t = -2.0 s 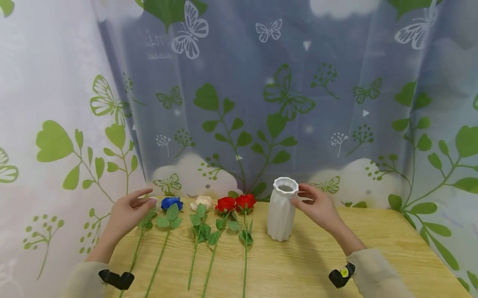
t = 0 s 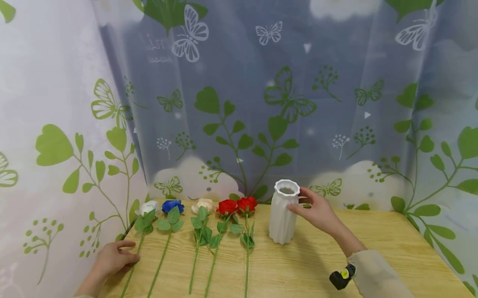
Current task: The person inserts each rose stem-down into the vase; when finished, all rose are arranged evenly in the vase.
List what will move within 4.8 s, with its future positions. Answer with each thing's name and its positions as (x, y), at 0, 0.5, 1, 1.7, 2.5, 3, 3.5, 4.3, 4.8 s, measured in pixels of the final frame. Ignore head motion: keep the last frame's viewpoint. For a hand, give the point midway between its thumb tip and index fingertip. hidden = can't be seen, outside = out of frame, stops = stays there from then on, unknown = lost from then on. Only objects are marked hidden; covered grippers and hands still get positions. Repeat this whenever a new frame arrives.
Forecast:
white rose: (149, 207) (147, 208) (147, 198) (158, 168) (163, 148) (163, 139) (174, 136) (197, 132) (198, 132)
left hand: (143, 246) (142, 247) (147, 236) (172, 209) (194, 184) (207, 170) (224, 160) (246, 157) (244, 157)

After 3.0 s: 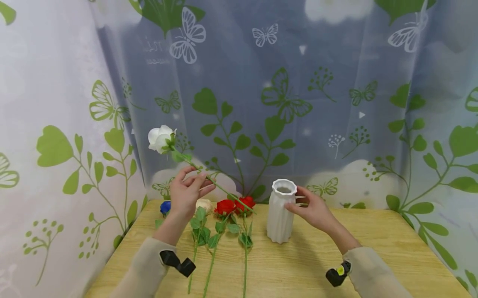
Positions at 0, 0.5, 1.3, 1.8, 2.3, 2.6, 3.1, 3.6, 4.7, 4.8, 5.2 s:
white rose: (161, 139) (172, 136) (195, 133) (196, 133) (217, 135) (236, 133) (255, 134) (262, 150) stops
left hand: (205, 170) (222, 160) (243, 157) (242, 157) (257, 165) (268, 170) (275, 173) (275, 181) (222, 202) (215, 203) (189, 208)

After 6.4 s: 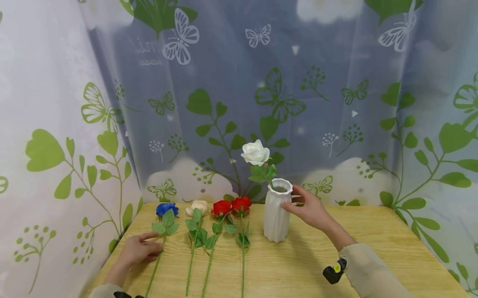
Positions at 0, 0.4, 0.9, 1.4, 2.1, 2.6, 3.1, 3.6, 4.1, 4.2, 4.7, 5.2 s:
blue rose: (167, 209) (168, 210) (154, 210) (153, 186) (148, 166) (145, 165) (157, 162) (173, 151) (200, 143) (207, 143) (224, 144) (236, 149)
left hand: (166, 236) (168, 239) (165, 235) (170, 214) (180, 192) (192, 182) (205, 174) (225, 165) (245, 169) (250, 170) (261, 172) (266, 177)

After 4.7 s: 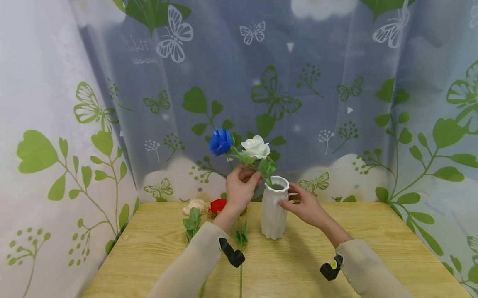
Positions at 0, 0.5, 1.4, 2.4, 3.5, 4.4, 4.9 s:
blue rose: (220, 142) (232, 148) (248, 147) (251, 151) (253, 155) stops
left hand: (257, 170) (263, 175) (265, 174) (265, 179) (242, 187) (200, 213) (194, 224)

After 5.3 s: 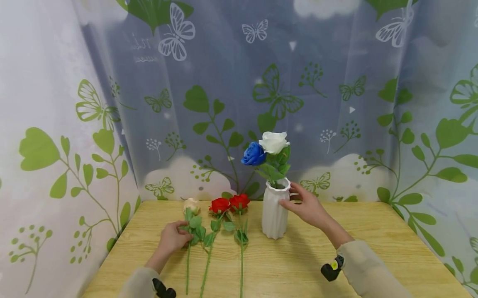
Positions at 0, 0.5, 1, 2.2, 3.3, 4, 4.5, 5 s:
peach rose: (191, 204) (194, 191) (192, 179) (191, 147) (201, 140) (234, 139) (251, 138) (259, 142)
left hand: (193, 225) (196, 215) (199, 203) (211, 171) (235, 160) (257, 167) (265, 171) (271, 173)

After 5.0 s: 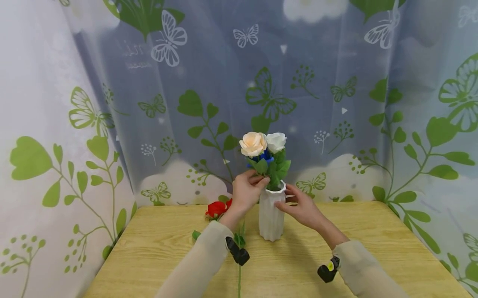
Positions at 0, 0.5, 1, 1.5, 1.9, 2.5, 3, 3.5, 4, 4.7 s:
peach rose: (253, 144) (252, 148) (260, 162) (255, 161) (253, 160) (257, 162) stops
left hand: (265, 175) (262, 170) (268, 181) (265, 177) (264, 178) (265, 179) (242, 183) (214, 199) (210, 221) (210, 239)

